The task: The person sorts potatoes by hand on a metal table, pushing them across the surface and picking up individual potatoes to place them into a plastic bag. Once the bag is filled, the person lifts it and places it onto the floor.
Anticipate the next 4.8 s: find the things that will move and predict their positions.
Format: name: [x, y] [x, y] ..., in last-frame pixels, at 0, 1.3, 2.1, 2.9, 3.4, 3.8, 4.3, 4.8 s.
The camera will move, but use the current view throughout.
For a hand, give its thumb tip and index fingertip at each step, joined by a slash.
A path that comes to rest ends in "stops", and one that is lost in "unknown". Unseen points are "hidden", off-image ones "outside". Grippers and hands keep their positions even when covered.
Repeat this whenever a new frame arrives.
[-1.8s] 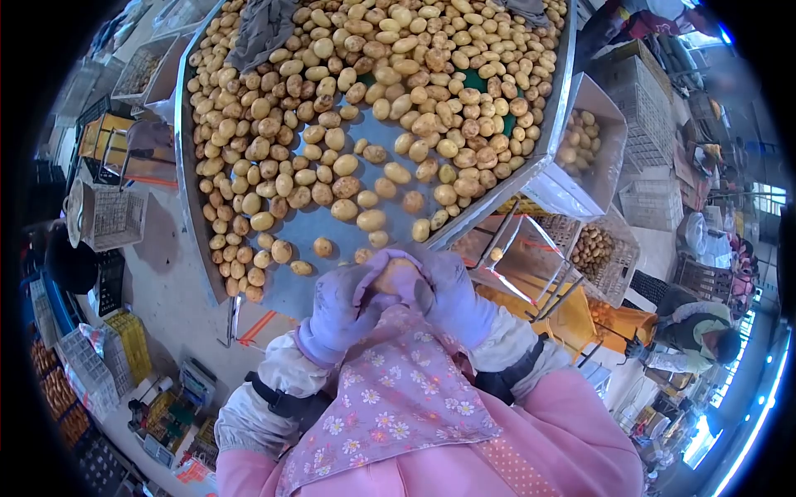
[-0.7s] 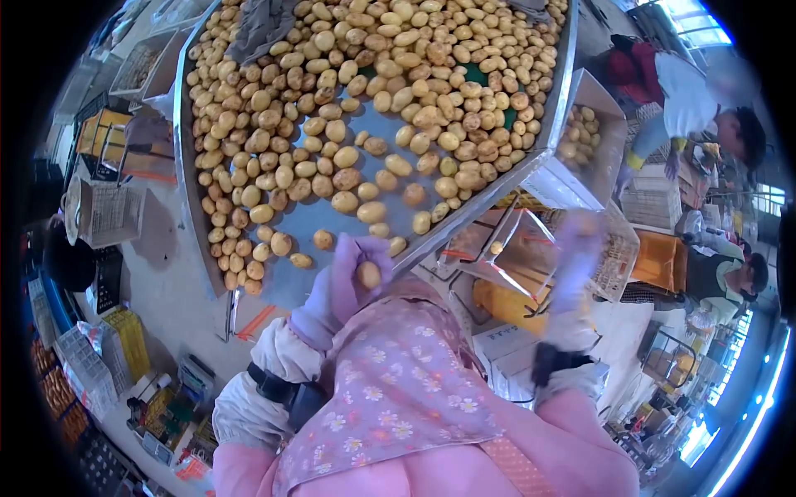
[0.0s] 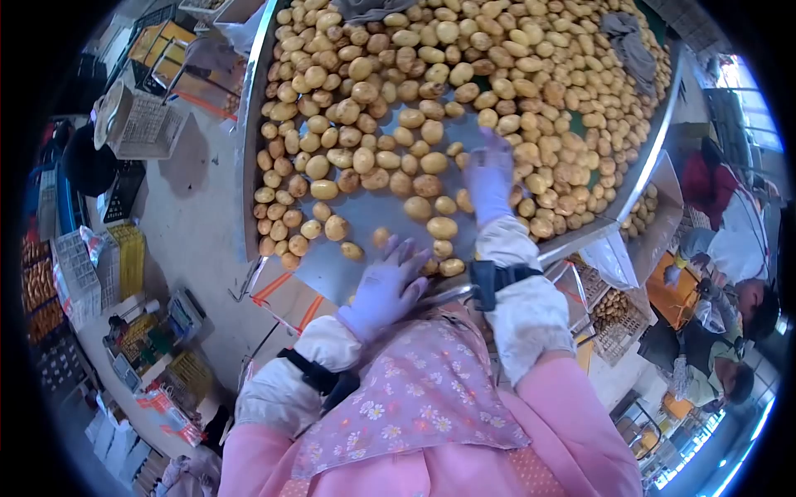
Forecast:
bunch of yellow potatoes: [404, 174] [381, 239] [378, 221] [370, 233] [391, 239] [397, 252] [383, 238] [392, 257]
left hand: [423, 281]/[426, 256] [318, 259]/[322, 236] [439, 248]/[444, 214] [319, 271]/[324, 244] [336, 187]/[333, 153] [337, 290]/[345, 267] [325, 89]/[320, 67] [343, 288]/[347, 260]
right hand: [459, 157]/[464, 159] [453, 122]/[451, 92] [455, 227]/[446, 216] [455, 175]/[444, 143] [447, 203]/[438, 178] [450, 204]/[445, 172] [381, 178]/[370, 146] [436, 218]/[431, 187]

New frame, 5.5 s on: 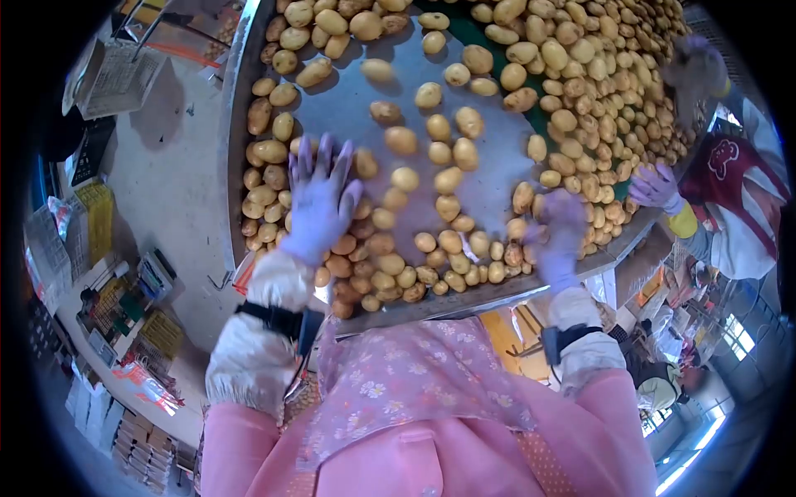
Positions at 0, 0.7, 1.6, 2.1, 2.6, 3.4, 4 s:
bunch of yellow potatoes: [392, 242] [404, 244] [407, 241] [350, 228] [386, 253] [441, 259] [382, 180]
left hand: [352, 184]/[346, 144] [363, 281]/[375, 253] [353, 275]/[357, 256] [329, 271]/[334, 247] [354, 253]/[358, 231] [414, 236]/[429, 210] [326, 108]/[321, 78]
right hand: [530, 220]/[541, 197] [502, 226]/[515, 201] [567, 300]/[590, 290] [477, 173]/[490, 133] [442, 261]/[441, 233] [483, 248]/[503, 227] [425, 124]/[439, 84]

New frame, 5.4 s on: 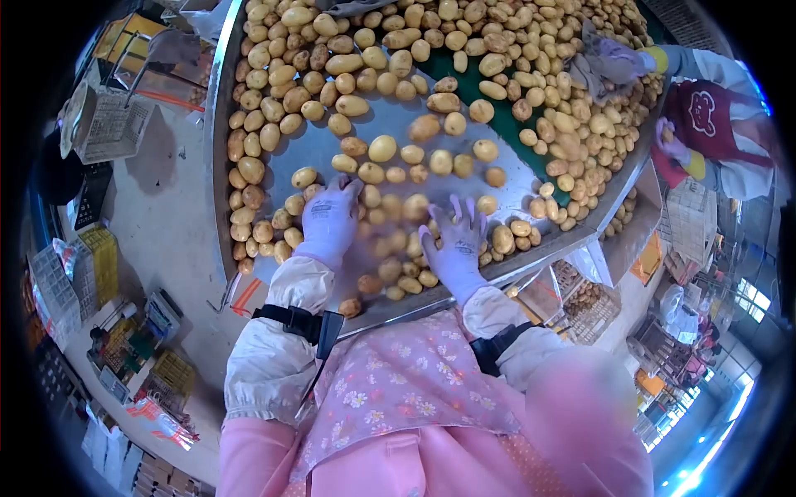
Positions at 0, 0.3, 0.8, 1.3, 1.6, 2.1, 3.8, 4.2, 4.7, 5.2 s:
bunch of yellow potatoes: [392, 224] [365, 241] [412, 266] [428, 275] [382, 281] [352, 267] [414, 250] [387, 237] [327, 199] [361, 230]
left hand: [351, 204]/[359, 185] [324, 221]/[336, 200] [367, 235]/[378, 215] [412, 329]/[430, 305] [339, 309]/[342, 282] [317, 295]/[324, 267] [363, 291]/[379, 271] [410, 300]/[428, 283] [305, 239]/[308, 213] [312, 253]/[317, 229]
right hand: [423, 228]/[432, 196] [384, 195]/[366, 177] [456, 211]/[450, 195] [584, 299]/[593, 292] [573, 302]/[584, 293] [398, 250]/[384, 225] [592, 295]/[604, 288] [423, 208]/[449, 178] [431, 84]/[467, 64] [472, 261]/[467, 239]

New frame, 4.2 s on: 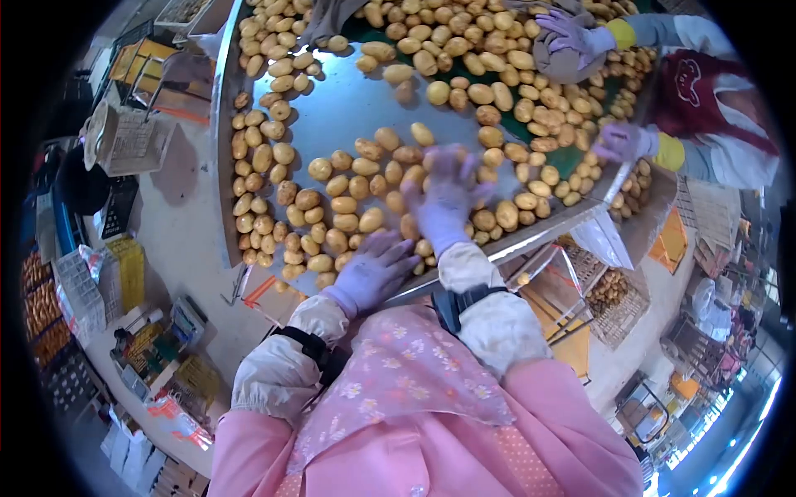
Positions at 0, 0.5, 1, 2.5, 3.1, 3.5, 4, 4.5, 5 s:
brown-spotted potato: hidden hidden [317, 145] [317, 145] [317, 145] [350, 149] [439, 276] [441, 273] hidden
bunch of yellow potatoes: [361, 205] [303, 172] [342, 204] [378, 221] [332, 207] [351, 228] [351, 228] [351, 228] [358, 231]
left hand: [400, 279]/[417, 259] [297, 220]/[298, 196] [304, 235]/[308, 211] [362, 206]/[367, 176] [330, 248]/[333, 224] [351, 156]/[351, 133] [437, 292]/[439, 262] [427, 277]/[435, 262] [337, 285]/[344, 265]
right hand: [410, 186]/[433, 154] [407, 70]/[440, 48] [465, 238]/[459, 215] [531, 225]/[541, 195] [378, 159]/[372, 148] [535, 283]/[547, 267] [456, 269]/[429, 271] [474, 271]/[453, 270] [455, 267]/[455, 249]

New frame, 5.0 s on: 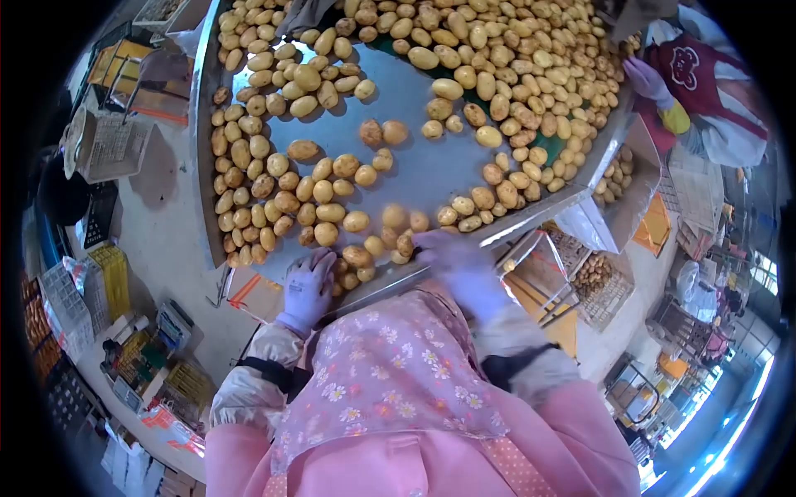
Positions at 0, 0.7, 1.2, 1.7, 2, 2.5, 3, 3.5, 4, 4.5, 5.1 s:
handful of small potatoes: hidden hidden hidden hidden hidden hidden hidden hidden hidden [464, 259] [454, 308]
bunch of yellow potatoes: [342, 224] [297, 191] [290, 174] [300, 187] [302, 217] [316, 238] [332, 233] [343, 234] [391, 220] [389, 214] [412, 246]
left hand: [323, 279]/[329, 258] [290, 181]/[283, 152] [250, 83]/[243, 66] [344, 268]/[353, 240] [257, 272]/[254, 254] [295, 288]/[282, 263] [284, 261]/[290, 260] [282, 260]/[285, 257] [388, 243]/[392, 214] [374, 214]/[366, 199] [500, 268]/[515, 241]
right hand: [442, 255]/[441, 238] [346, 186]/[338, 157] [302, 118]/[295, 91] [419, 167]/[434, 131] [320, 221]/[311, 214] [375, 201]/[366, 192] [334, 245]/[317, 237] [377, 259]/[381, 243] [448, 229]/[425, 236] [469, 246]/[455, 240] [464, 304]/[454, 297]

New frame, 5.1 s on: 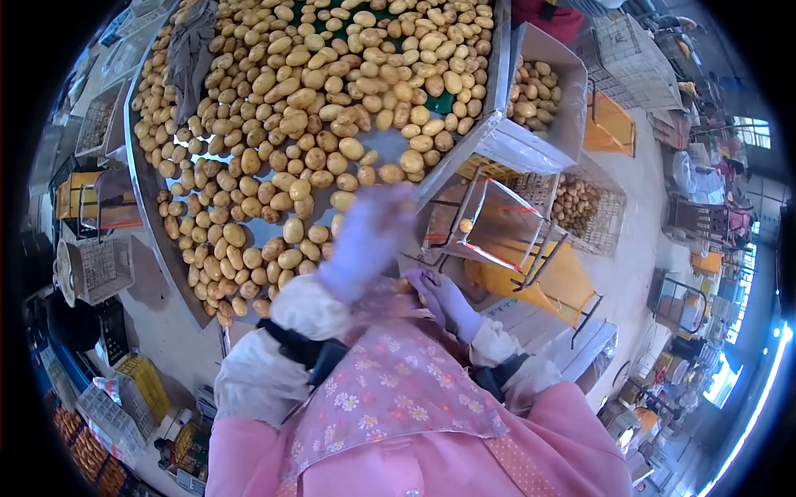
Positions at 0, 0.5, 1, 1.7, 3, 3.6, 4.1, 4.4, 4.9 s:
small yellow potato: hidden hidden hidden hidden hidden hidden [354, 225] [358, 249] hidden
bunch of yellow potatoes: [292, 236] [287, 240] [255, 262] [258, 247] [258, 233] [260, 256] [276, 257] [231, 252] [268, 261]
left hand: [408, 223]/[409, 191] [316, 280]/[313, 250] [269, 326]/[262, 301] [273, 288]/[262, 261] [306, 247]/[299, 220] [274, 314]/[279, 296] [199, 244]/[195, 234] [303, 235]/[299, 212] [224, 235]/[212, 227]
right hand: [412, 278]/[402, 276] [571, 199]/[584, 182] [317, 250]/[290, 234] [332, 164]/[320, 140] [401, 217]/[399, 210] [284, 220]/[286, 200] [334, 198]/[334, 195] [347, 224]/[340, 218] [307, 241]/[297, 221]

